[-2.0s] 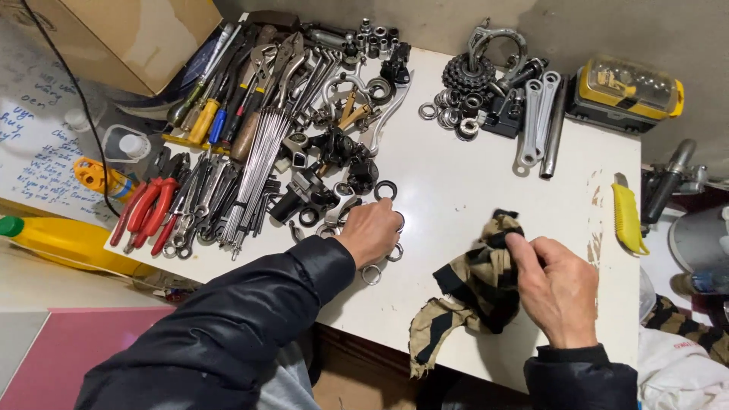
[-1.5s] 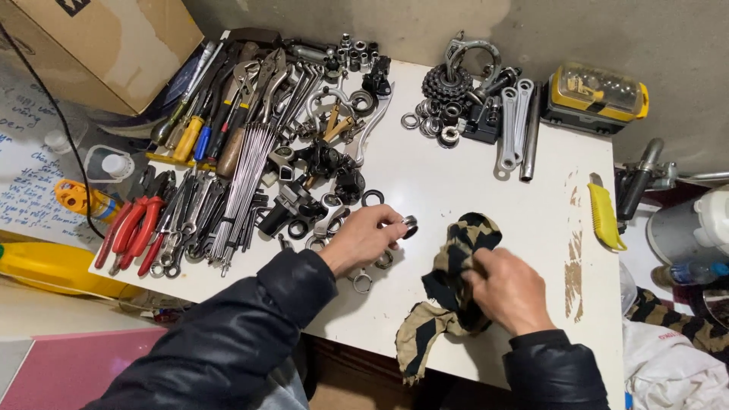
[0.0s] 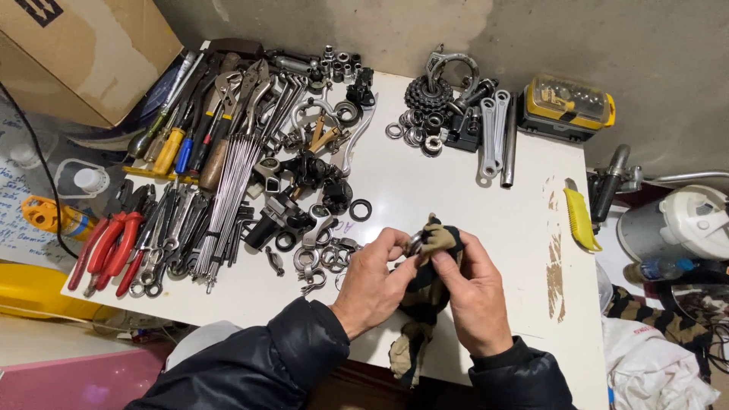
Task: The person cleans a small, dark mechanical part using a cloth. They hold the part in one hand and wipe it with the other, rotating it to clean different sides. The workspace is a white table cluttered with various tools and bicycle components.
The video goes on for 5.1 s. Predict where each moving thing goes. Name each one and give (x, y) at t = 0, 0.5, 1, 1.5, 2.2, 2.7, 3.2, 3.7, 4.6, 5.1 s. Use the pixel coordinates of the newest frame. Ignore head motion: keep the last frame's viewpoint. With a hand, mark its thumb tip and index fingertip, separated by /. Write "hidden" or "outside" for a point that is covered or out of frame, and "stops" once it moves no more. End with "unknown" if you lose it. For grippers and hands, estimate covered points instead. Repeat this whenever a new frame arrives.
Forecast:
shiny metal bearing ring: (415, 243) (414, 242) (424, 248) (421, 254) hidden hidden (425, 252) (424, 252) (429, 251) (422, 254)
left hand: (422, 256)/(413, 252) (415, 252)/(423, 228) (424, 261)/(432, 240) (424, 262)/(434, 249) (408, 264)/(432, 257) (408, 265)/(437, 250) (427, 265)/(439, 246) (429, 263)/(438, 242) (430, 264)/(439, 242) (423, 263)/(437, 240)
right hand: (436, 254)/(434, 232) (449, 243)/(430, 227) (447, 245)/(433, 234) (446, 247)/(433, 237) (433, 256)/(428, 238) (436, 259)/(429, 246) (454, 248)/(432, 239) (451, 241)/(436, 236) (453, 239)/(443, 242) (445, 241)/(433, 237)

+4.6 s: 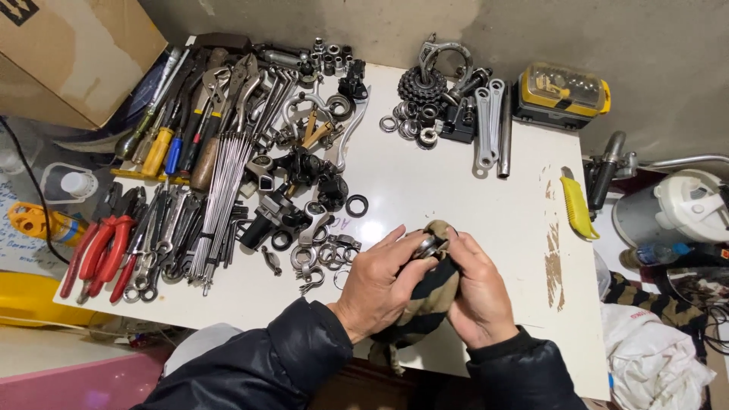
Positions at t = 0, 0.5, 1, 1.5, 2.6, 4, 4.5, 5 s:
left hand: (429, 259)/(437, 236) (422, 258)/(435, 234) (426, 256)/(436, 237) (422, 263)/(429, 245) (415, 254)/(421, 255) (404, 265)/(423, 248) (414, 258)/(426, 247) (415, 256)/(430, 235)
right hand: (451, 232)/(441, 236) (443, 235)/(430, 230) (446, 234)/(439, 241) (443, 235)/(439, 246) (440, 242)/(433, 249) (423, 259)/(424, 255) (441, 241)/(433, 244) (438, 242)/(436, 231)

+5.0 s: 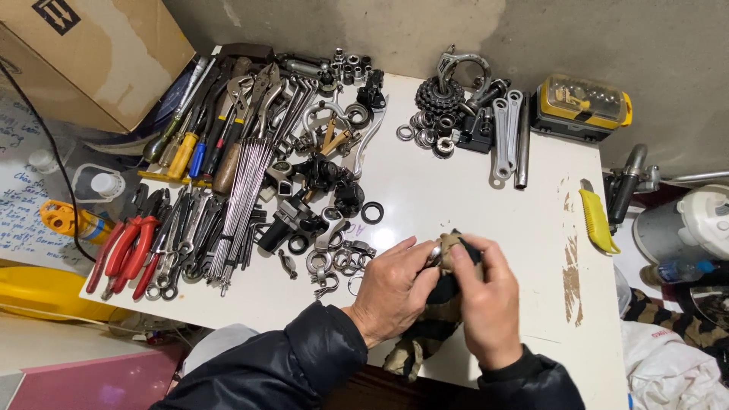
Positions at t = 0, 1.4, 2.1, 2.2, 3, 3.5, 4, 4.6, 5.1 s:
left hand: (431, 264)/(446, 244) (427, 267)/(446, 249) (427, 271)/(448, 236) (414, 270)/(446, 243) (431, 272)/(451, 250) (444, 273)/(456, 242) (430, 265)/(448, 251) (421, 267)/(439, 252) (417, 271)/(434, 265)
right hand: (454, 251)/(453, 239) (449, 253)/(447, 259) (447, 260)/(444, 242) (433, 265)/(429, 248) (453, 249)/(446, 250) (465, 246)/(461, 247) (450, 261)/(455, 252) (441, 272)/(447, 281) (440, 272)/(436, 257)

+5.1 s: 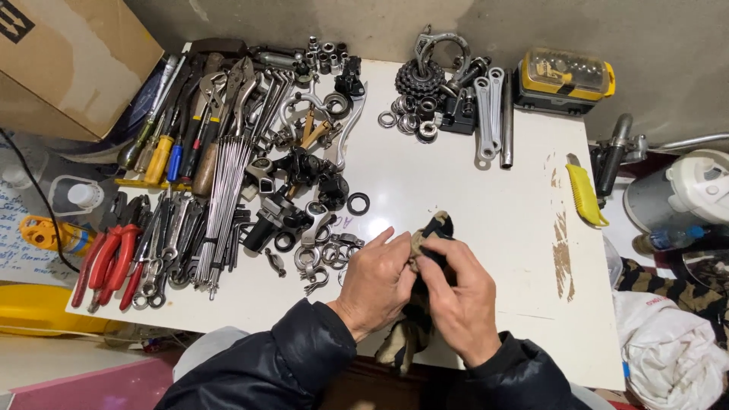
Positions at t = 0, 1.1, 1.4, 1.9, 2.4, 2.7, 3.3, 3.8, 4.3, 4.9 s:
shiny metal bearing ring: hidden hidden (426, 252) (422, 254) (426, 249) (416, 233) (423, 259) (426, 251) (414, 235) (414, 230)
tan and black striped cloth: (418, 292) (422, 291) (429, 292) (429, 290) (432, 288) (428, 282) (429, 284) (427, 282) (429, 277) (425, 276)
left hand: (402, 260)/(419, 253) (403, 264)/(433, 239) (427, 259)/(433, 238) (422, 260)/(432, 238) (425, 258)/(433, 235) (420, 240)/(425, 222) (429, 255)/(434, 260) (432, 261)/(442, 248) (415, 243)/(422, 226) (420, 242)/(422, 218)
right hand: (424, 260)/(419, 244) (431, 258)/(427, 231) (444, 234)/(428, 228) (439, 236)/(427, 224) (442, 235)/(431, 223) (445, 231)/(437, 213) (436, 229)/(424, 208) (444, 225)/(444, 203) (437, 231)/(430, 213) (449, 225)/(437, 210)

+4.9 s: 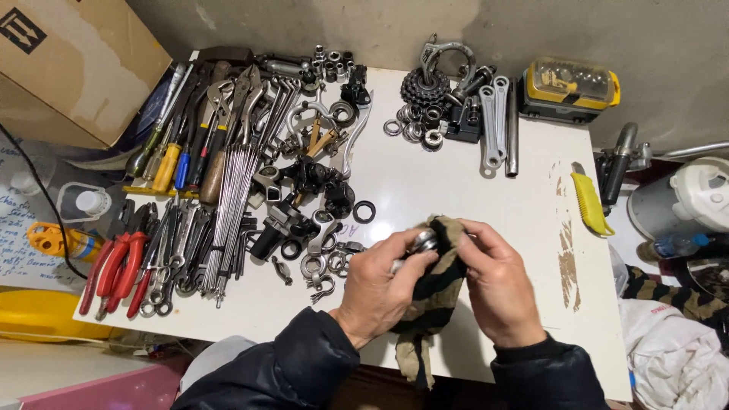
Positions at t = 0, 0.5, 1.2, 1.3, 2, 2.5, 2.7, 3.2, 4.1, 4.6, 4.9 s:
shiny metal bearing ring: (423, 241) (434, 253) (430, 244) (425, 243) (407, 238) hidden hidden hidden (406, 263) (414, 270) (419, 274)
tan and black striped cloth: (433, 287) (449, 279) (445, 277) (440, 279) (493, 247) (425, 261) (427, 261) (428, 274) (420, 296) (416, 293) (430, 299)
left hand: (429, 254)/(431, 230) (440, 263)/(446, 257) (434, 249)/(446, 235) (423, 247)/(440, 235) (418, 251)/(414, 236) (408, 256)/(425, 243) (414, 257)/(418, 269) (412, 263)/(415, 279) (414, 275)/(413, 271) (400, 276)/(394, 284) (429, 287)/(423, 290)
right hand: (457, 236)/(445, 221) (496, 235)/(478, 217) (512, 224)/(483, 216) (469, 249)/(466, 234) (554, 221)/(538, 206) (434, 281)/(429, 218) (425, 253)/(424, 219) (433, 252)/(419, 233) (424, 242)/(411, 251) (418, 272)/(410, 239) (449, 255)/(423, 243)

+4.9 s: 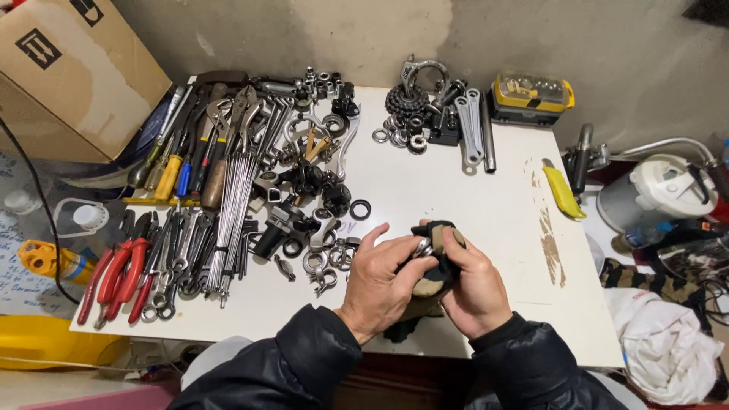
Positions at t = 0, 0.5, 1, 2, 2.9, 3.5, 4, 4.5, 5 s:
shiny metal bearing ring: (421, 247) (427, 251) (439, 257) (412, 245) (414, 248) hidden hidden hidden (423, 246)
tan and black striped cloth: (433, 273) (441, 276) (448, 282) (429, 271) (426, 279) (430, 270) stops
left hand: (431, 258)/(427, 262) (438, 262)/(440, 248) (448, 267)/(446, 263) (419, 256)/(419, 239) (416, 259)/(424, 257) (415, 255)/(422, 268) (427, 262)/(439, 252) (428, 259)/(438, 260) (429, 254)/(434, 252)
right hand: (446, 229)/(421, 224) (449, 238)/(429, 237) (459, 236)/(437, 233) (438, 232)/(418, 226) (425, 245)/(414, 236) (427, 249)/(419, 228) (429, 240)/(419, 232) (438, 238)/(425, 237) (441, 233)/(422, 225)

